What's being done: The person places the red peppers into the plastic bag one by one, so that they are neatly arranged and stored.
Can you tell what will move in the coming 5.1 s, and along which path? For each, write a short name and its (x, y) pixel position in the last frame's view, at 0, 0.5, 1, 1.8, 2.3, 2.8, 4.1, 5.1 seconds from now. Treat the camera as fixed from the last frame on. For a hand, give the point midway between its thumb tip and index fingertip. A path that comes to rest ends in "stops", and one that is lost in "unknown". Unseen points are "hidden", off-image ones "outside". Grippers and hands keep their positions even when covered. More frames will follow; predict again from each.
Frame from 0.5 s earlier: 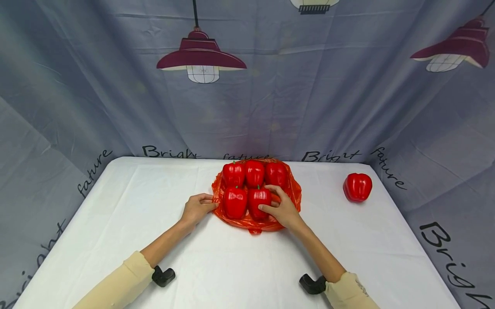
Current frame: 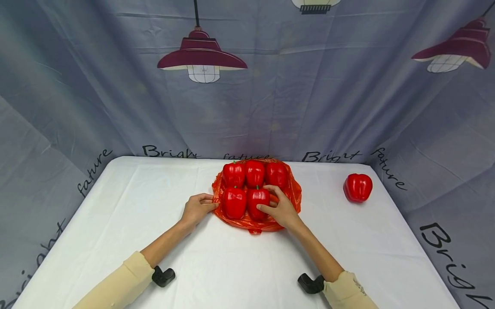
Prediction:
right hand: (266, 197) (265, 196) (263, 195) (266, 193) (292, 184) (343, 170) (366, 178) (362, 177)

